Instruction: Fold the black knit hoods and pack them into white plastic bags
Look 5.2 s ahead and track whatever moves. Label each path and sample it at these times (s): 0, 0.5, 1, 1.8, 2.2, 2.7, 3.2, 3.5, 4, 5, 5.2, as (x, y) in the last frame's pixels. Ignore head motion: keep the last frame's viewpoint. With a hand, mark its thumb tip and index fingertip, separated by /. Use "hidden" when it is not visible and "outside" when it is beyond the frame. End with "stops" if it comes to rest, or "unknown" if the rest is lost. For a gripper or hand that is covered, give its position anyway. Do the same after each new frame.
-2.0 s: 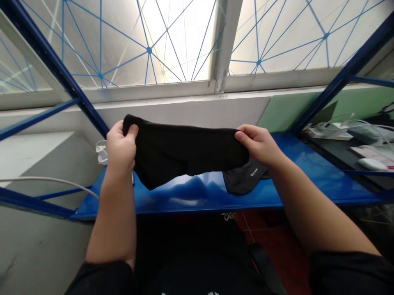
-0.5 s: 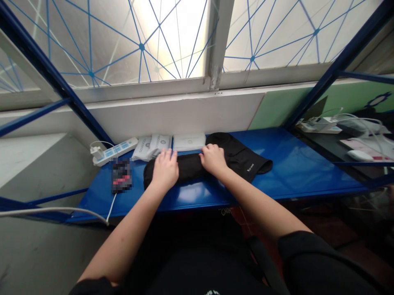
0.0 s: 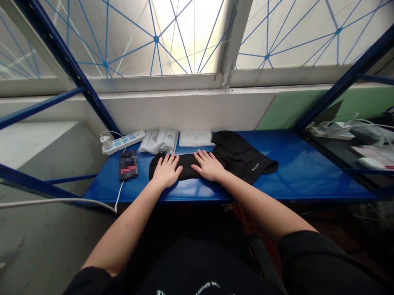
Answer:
black knit hood: (187, 166) (191, 165) (205, 164) (197, 155) (197, 154) (190, 158) (194, 159) (197, 157) (197, 155) (193, 147) (192, 147)
left hand: (182, 167)/(178, 157) (171, 171)/(167, 159) (198, 171)/(192, 158) (183, 142)/(180, 139) (167, 140)/(163, 141) (156, 136)/(155, 134) (193, 152)/(194, 144) (192, 152)/(192, 144) (191, 155)/(193, 146) (193, 155)/(193, 142) (189, 153)/(192, 145)
right hand: (192, 166)/(196, 153) (212, 162)/(220, 153) (228, 157)/(233, 157) (201, 133)/(204, 120) (176, 161)/(180, 154) (183, 164)/(180, 153) (194, 154)/(191, 145) (198, 145)/(201, 137) (201, 143)/(201, 138) (191, 152)/(197, 139) (192, 152)/(195, 139)

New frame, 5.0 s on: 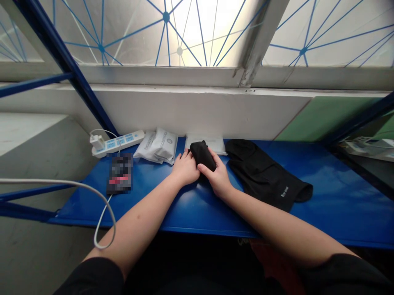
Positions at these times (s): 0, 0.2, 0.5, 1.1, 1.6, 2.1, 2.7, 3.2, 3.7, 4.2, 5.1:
black knit hood: (201, 157) (199, 157) (200, 161) (192, 164) (193, 166) (198, 167) (206, 164) (207, 159) (209, 157) (213, 152) (210, 167)
left hand: (199, 167)/(200, 150) (195, 164)/(199, 154) (193, 150)/(193, 150) (187, 155)/(185, 149) (192, 152)/(194, 147) (203, 164)/(195, 148) (213, 171)/(206, 143) (213, 163)/(198, 139) (212, 157)/(207, 151) (194, 150)/(198, 146) (193, 163)/(195, 163)
right hand: (199, 165)/(207, 148) (199, 165)/(205, 148) (203, 164)/(204, 150) (189, 183)/(184, 164) (189, 188)/(182, 170) (203, 159)/(202, 160) (207, 155)/(198, 144) (207, 151)/(199, 150) (214, 147)/(210, 146) (220, 143)/(214, 143) (208, 156)/(204, 154)

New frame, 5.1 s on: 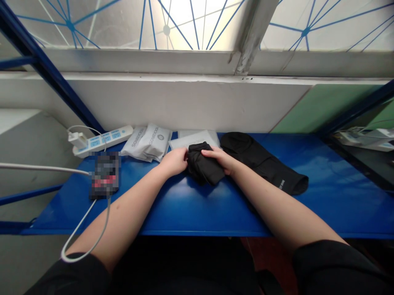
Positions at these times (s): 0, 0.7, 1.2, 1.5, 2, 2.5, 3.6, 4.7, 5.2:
white plastic bag: (194, 140) (197, 139) (196, 136) (199, 133) (197, 132) (197, 134) (196, 140) (200, 145) (195, 161)
left hand: (186, 159)/(189, 159) (184, 148)/(185, 150) (188, 150)/(189, 149) (184, 154)/(189, 150) (187, 149)/(192, 146) (180, 149)/(185, 141) (193, 153)/(198, 153) (214, 169)/(211, 158) (198, 155)/(194, 140)
right hand: (201, 152)/(197, 150) (202, 158)/(196, 152) (199, 149)/(197, 147) (203, 146)/(202, 143) (205, 143)/(199, 147) (202, 154)/(197, 146) (198, 155)/(197, 145) (200, 149)/(198, 146) (195, 153)/(187, 153)

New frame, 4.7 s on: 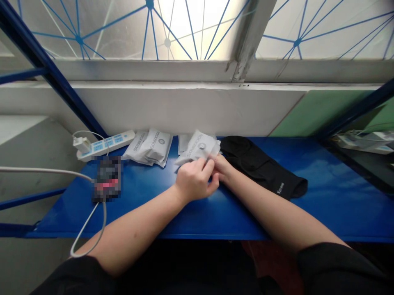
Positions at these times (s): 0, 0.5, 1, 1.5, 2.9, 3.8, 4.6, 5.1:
white plastic bag: (199, 149) (194, 165) (190, 168) (188, 165) (185, 174) stops
left hand: (213, 173)/(211, 162) (198, 159)/(194, 144) (199, 159)/(193, 145) (199, 159)/(195, 143) (197, 161)/(197, 155) (197, 161)/(197, 155) (196, 161)/(197, 157) (192, 157)/(197, 149)
right hand: (200, 153)/(198, 150) (195, 157)/(187, 157) (195, 161)/(193, 164) (191, 165)/(189, 161) (198, 157)/(197, 153) (200, 158)/(199, 158) (200, 166)/(199, 165) (199, 159)/(197, 158)

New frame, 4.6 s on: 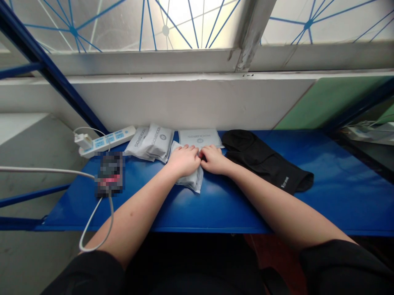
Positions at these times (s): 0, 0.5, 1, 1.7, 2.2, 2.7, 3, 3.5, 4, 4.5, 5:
white plastic bag: (187, 169) (186, 167) (196, 152) (198, 148) (198, 148) (199, 146) (200, 148) (199, 144) (200, 141) (201, 141) (203, 148)
left hand: (197, 156)/(199, 151) (194, 151)/(198, 143) (195, 160)/(199, 151) (194, 149)/(192, 153) (198, 150)/(195, 153) (193, 147)/(191, 149) (198, 151)/(197, 151) (191, 146)/(192, 148) (182, 140)/(183, 142) (179, 138)/(179, 141) (192, 142)/(193, 140)
right hand: (201, 161)/(201, 160) (201, 153)/(198, 153) (204, 151)/(200, 151) (203, 151)/(203, 150) (203, 151)/(201, 152) (206, 148)/(205, 148) (205, 150)/(203, 150) (208, 146)/(206, 147) (216, 137)/(214, 139) (222, 134)/(222, 136) (222, 132)/(225, 132)

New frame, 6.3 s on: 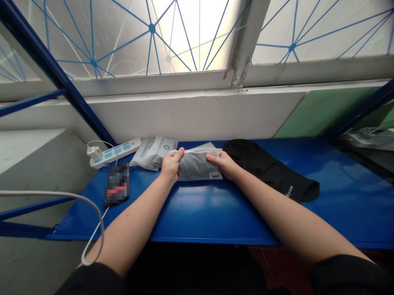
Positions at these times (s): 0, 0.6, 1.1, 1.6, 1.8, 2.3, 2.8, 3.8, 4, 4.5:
white plastic bag: (198, 165) (198, 164) (200, 157) (188, 153) (187, 152) (184, 151) stops
left hand: (186, 148)/(182, 156) (182, 146)/(184, 154) (192, 152)/(191, 148) (192, 162)/(195, 149) (193, 166)/(196, 152) (197, 164)/(194, 150) (202, 169)/(203, 161) (199, 168)/(201, 167) stops
right hand: (207, 156)/(202, 155) (207, 157)/(202, 155) (212, 148)/(210, 148) (203, 164)/(204, 159) (205, 162)/(204, 157) stops

